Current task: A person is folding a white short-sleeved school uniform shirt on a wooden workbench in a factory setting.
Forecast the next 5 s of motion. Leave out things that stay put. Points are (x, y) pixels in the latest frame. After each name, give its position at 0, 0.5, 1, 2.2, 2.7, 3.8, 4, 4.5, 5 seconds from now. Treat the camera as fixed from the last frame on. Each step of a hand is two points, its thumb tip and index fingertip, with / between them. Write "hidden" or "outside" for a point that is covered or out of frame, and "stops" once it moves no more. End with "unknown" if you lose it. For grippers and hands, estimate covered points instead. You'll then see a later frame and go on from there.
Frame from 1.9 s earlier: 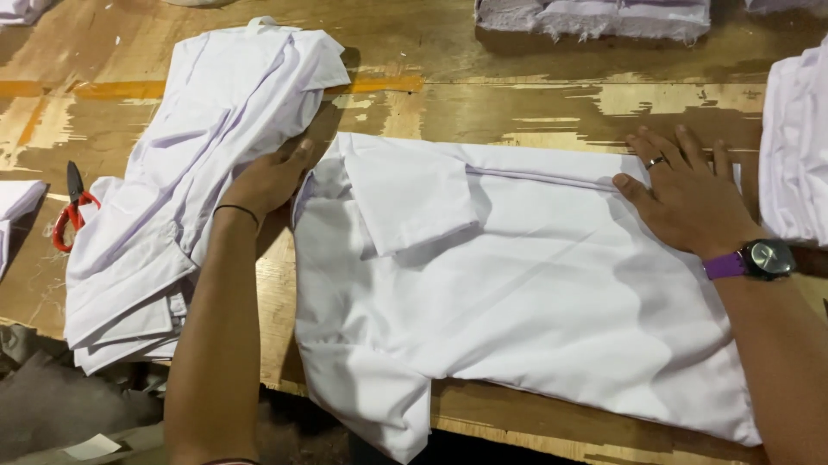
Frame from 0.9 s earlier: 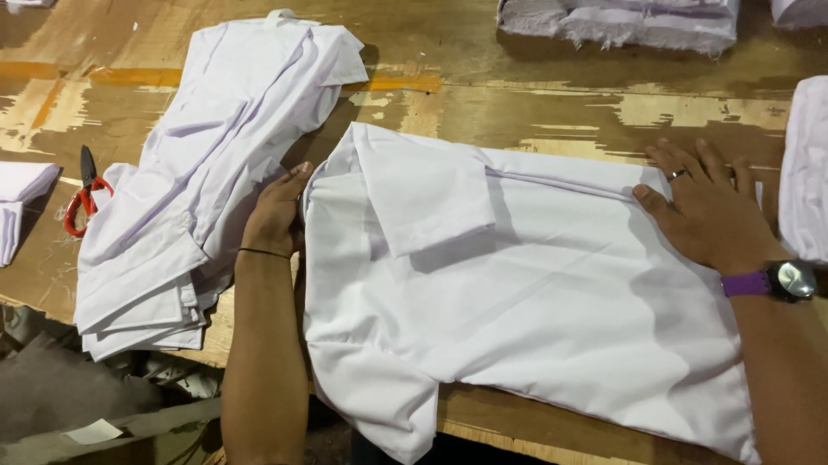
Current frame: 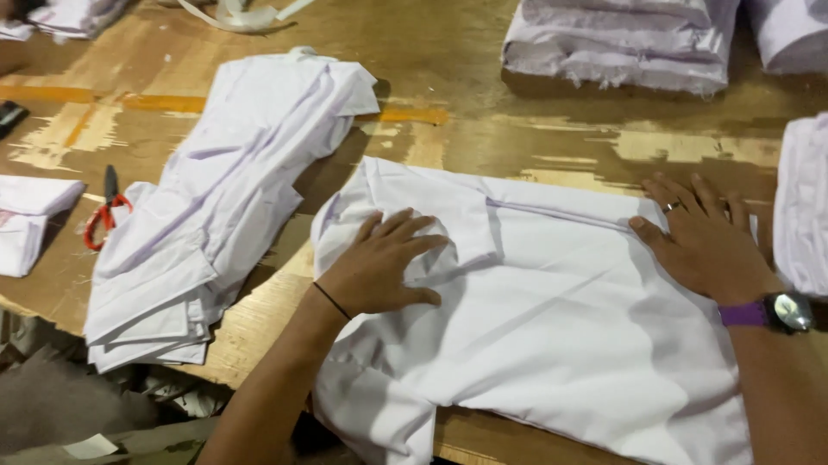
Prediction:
white short-sleeved shirt: (520, 310) (527, 313) (525, 312) (525, 309) (517, 315) (529, 316) (527, 313) (526, 313) (505, 317)
left hand: (439, 298)/(447, 245) (384, 147)/(366, 146) (373, 154)/(372, 153) (326, 336)/(312, 289) (406, 304)/(416, 257) (325, 207)/(330, 195) (320, 200)/(319, 193) (323, 199)/(327, 200) (303, 227)/(300, 216)
right hand: (637, 225)/(648, 185) (682, 213)/(687, 210) (705, 213)/(709, 212) (777, 313)/(759, 275) outside/(663, 392) outside/(680, 409) outside/(679, 409) outside/(679, 403) outside/(672, 424)

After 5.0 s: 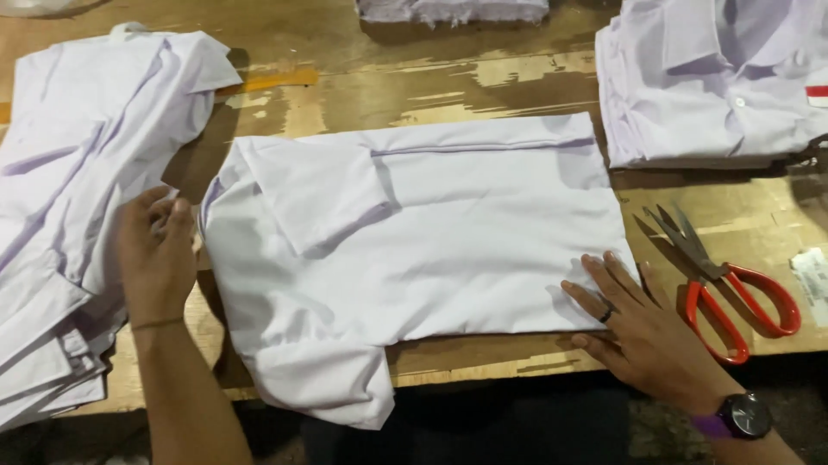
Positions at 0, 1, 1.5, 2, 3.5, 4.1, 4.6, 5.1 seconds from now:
white short-sleeved shirt: (417, 243) (445, 246) (448, 238) (434, 240) (431, 213) stops
left hand: (182, 208)/(176, 197) (275, 439)/(285, 405) (268, 414)/(290, 357) (250, 390)/(280, 355) (236, 281)/(231, 235) (283, 218)/(289, 207) (312, 180)/(289, 144) (263, 304)/(235, 290)
right hand: (577, 340)/(564, 283) (635, 348)/(615, 302) (639, 347)/(621, 312) unknown

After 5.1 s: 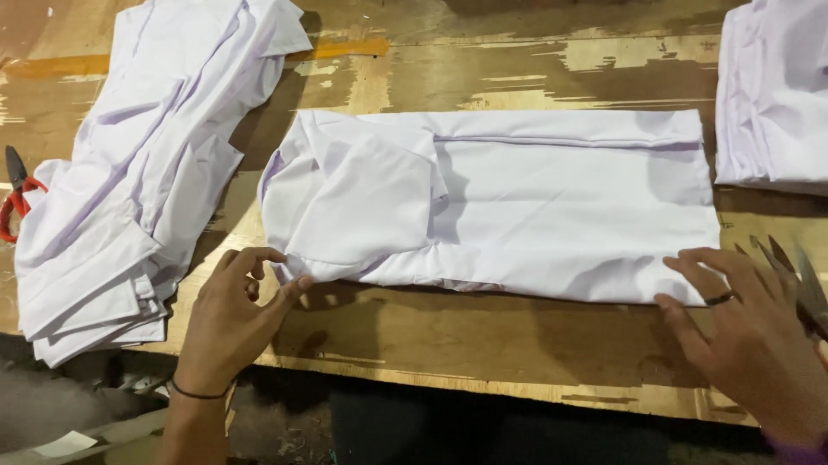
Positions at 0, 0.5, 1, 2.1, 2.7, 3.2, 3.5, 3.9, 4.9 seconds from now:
white short-sleeved shirt: (492, 207) (481, 211) (478, 211) (487, 231) (489, 243) (489, 243) (487, 237) stops
left hand: (309, 277)/(285, 258) (301, 276)/(295, 250) (256, 244)/(249, 242) (268, 269)/(263, 267) (338, 210)/(328, 198) (347, 190)/(361, 167) (328, 177)/(340, 152) (324, 178)/(338, 158) (269, 177)/(257, 163)
right hand: (664, 303)/(671, 259) (665, 295)/(666, 248) (696, 262)/(706, 259) (674, 309)/(690, 307) (446, 236)/(443, 196) (402, 231)/(409, 227) (417, 213)/(434, 221) (423, 217)/(446, 223) (564, 293)/(564, 240)

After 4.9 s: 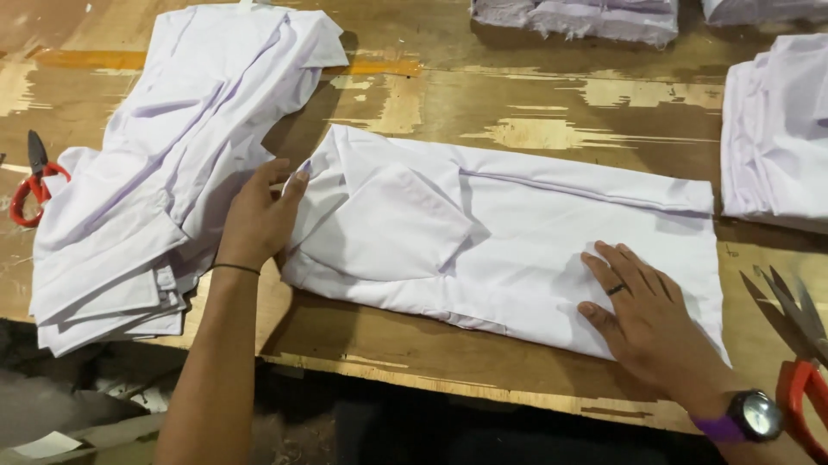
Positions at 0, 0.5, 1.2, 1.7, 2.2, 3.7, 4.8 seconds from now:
white short-sleeved shirt: (507, 245) (510, 247) (474, 267) (492, 262) (479, 250) (477, 224) (481, 228)
left hand: (302, 177)/(288, 164) (311, 154)/(306, 124) (277, 195)/(271, 187) (332, 113)/(335, 109) (355, 113)/(346, 99) (396, 64)/(393, 66) (400, 70)/(387, 82)
right hand: (582, 305)/(581, 256) (593, 328)/(597, 278) (668, 288)/(702, 289) (646, 318)/(674, 320) (478, 75)/(477, 81) (466, 42)/(471, 52) (488, 57)/(498, 65)

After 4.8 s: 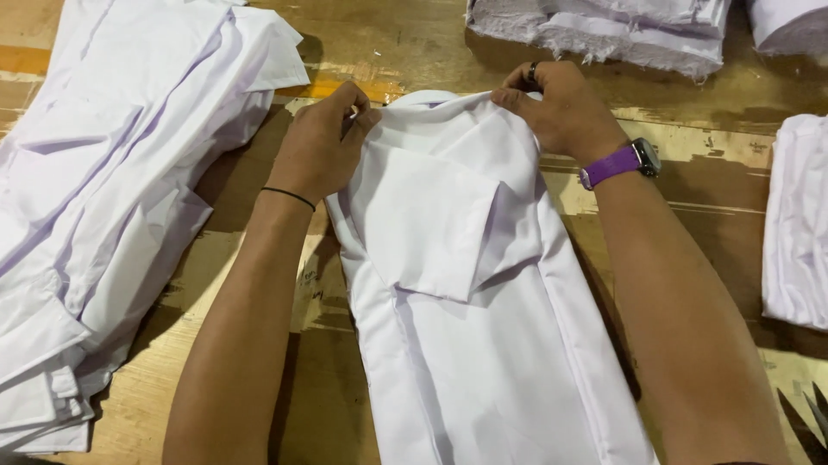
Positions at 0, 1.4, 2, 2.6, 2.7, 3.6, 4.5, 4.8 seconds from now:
white short-sleeved shirt: (472, 304) (500, 335) (490, 328) (497, 324) (500, 311) (485, 312) (485, 314) (492, 302)
left hand: (376, 113)/(359, 127) (345, 423)/(330, 367) outside outside outside (347, 134)/(344, 140) (374, 95)/(356, 75) (581, 108)/(541, 102)
right hand: (491, 97)/(503, 106) (619, 297)/(617, 267) (449, 158)/(470, 159) (456, 146)/(469, 138) (456, 149)/(473, 130) (367, 446)/(363, 355) (600, 189)/(597, 185) (571, 206)/(613, 235)

